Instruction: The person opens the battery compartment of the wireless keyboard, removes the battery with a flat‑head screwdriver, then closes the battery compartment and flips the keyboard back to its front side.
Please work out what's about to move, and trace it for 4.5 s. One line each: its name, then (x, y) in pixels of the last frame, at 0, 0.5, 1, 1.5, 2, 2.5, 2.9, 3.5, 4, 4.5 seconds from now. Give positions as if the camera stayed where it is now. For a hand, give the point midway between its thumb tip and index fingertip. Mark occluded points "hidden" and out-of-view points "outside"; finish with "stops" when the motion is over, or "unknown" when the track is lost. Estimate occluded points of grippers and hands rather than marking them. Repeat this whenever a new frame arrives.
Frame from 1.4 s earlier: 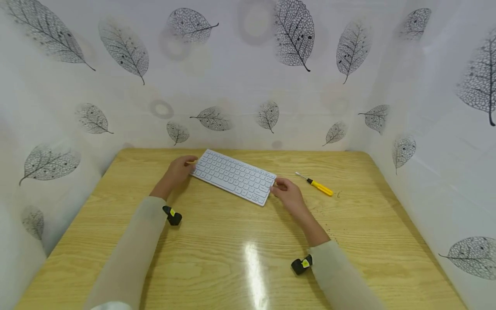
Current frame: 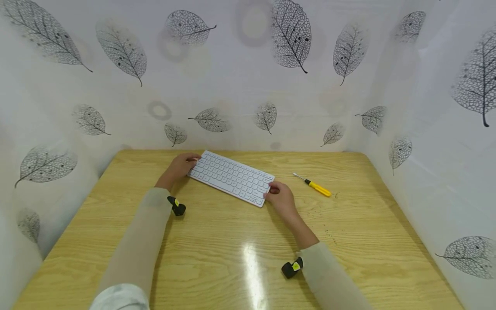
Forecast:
white wireless keyboard: (232, 178) (231, 180) (231, 181) (233, 183) (236, 187) (241, 190) (244, 194) (249, 200) (250, 202) (253, 205)
left hand: (197, 160) (195, 161) (194, 165) (195, 171) (196, 178) (198, 185) (201, 191) (204, 198) (205, 201) (207, 203)
right hand: (266, 190) (266, 190) (268, 189) (271, 189) (275, 189) (280, 190) (284, 192) (289, 196) (291, 199) (294, 202)

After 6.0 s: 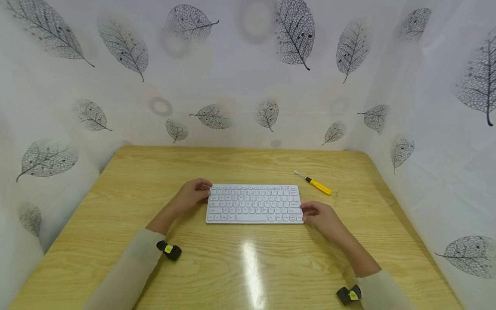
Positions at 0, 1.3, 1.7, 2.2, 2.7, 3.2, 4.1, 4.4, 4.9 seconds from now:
white wireless keyboard: (254, 203) (255, 200) (254, 198) (251, 195) (245, 190) (239, 186) (236, 178) (236, 175) (238, 173)
left hand: (210, 190) (211, 184) (211, 179) (208, 174) (205, 166) (201, 156) (207, 139) (213, 134) (221, 131)
right hand: (301, 213) (301, 214) (299, 213) (295, 211) (287, 210) (279, 210) (269, 209) (262, 204) (252, 195)

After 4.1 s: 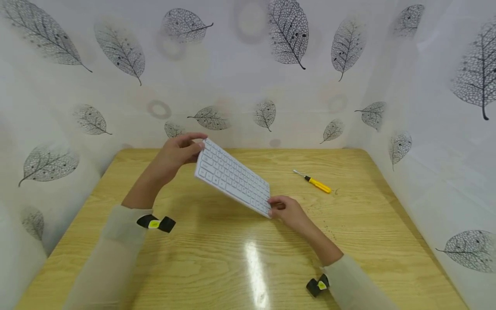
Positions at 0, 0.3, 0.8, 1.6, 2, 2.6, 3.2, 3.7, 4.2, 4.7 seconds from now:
white wireless keyboard: (234, 178) (234, 176) (236, 173) (237, 170) (242, 168) (248, 168) (256, 167) (263, 167) (269, 167) (274, 167)
left hand: (204, 140) (210, 136) (217, 132) (226, 126) (234, 124) (247, 123) (259, 121) (266, 125) (274, 146) (273, 167)
right hand: (268, 208) (260, 204) (250, 194) (243, 182) (244, 171) (248, 149) (258, 148) (272, 147) (282, 148) (292, 149)

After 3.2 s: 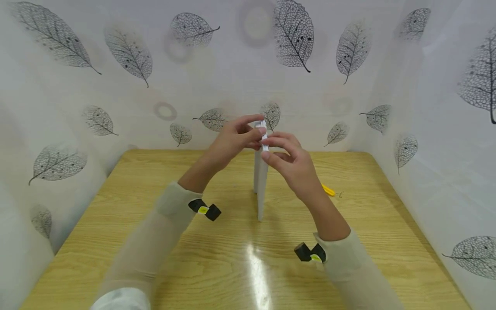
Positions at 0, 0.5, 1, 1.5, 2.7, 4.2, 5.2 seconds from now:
white wireless keyboard: (261, 169) (267, 168) (273, 168) (278, 169) (289, 176) (259, 195) (253, 201)
left hand: (264, 123) (271, 127) (279, 148) (277, 169) (268, 183) (232, 191) unknown
right hand: (263, 149) (276, 149) (287, 150) (297, 151) (325, 162) (302, 196) (295, 206)

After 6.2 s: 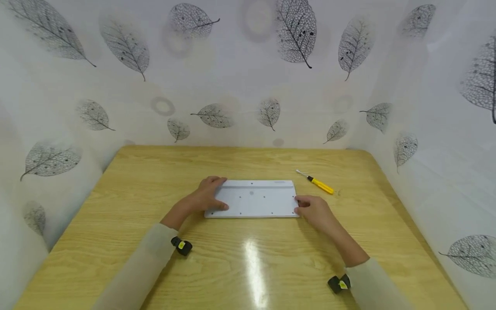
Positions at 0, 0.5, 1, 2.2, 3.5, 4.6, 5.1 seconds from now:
left hand: (227, 193) (232, 186) (250, 182) (280, 184) stops
right hand: (295, 204) (296, 188) (289, 184) stops

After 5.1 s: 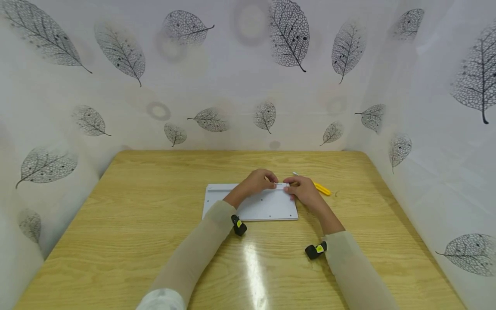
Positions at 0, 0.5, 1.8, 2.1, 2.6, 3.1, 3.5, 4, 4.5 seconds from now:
small white battery cover: (279, 185) (279, 185) (234, 172) (221, 172) (210, 173) (208, 172) stops
left hand: (276, 185) (278, 184) (232, 171) (219, 172) (208, 172) (205, 171) stops

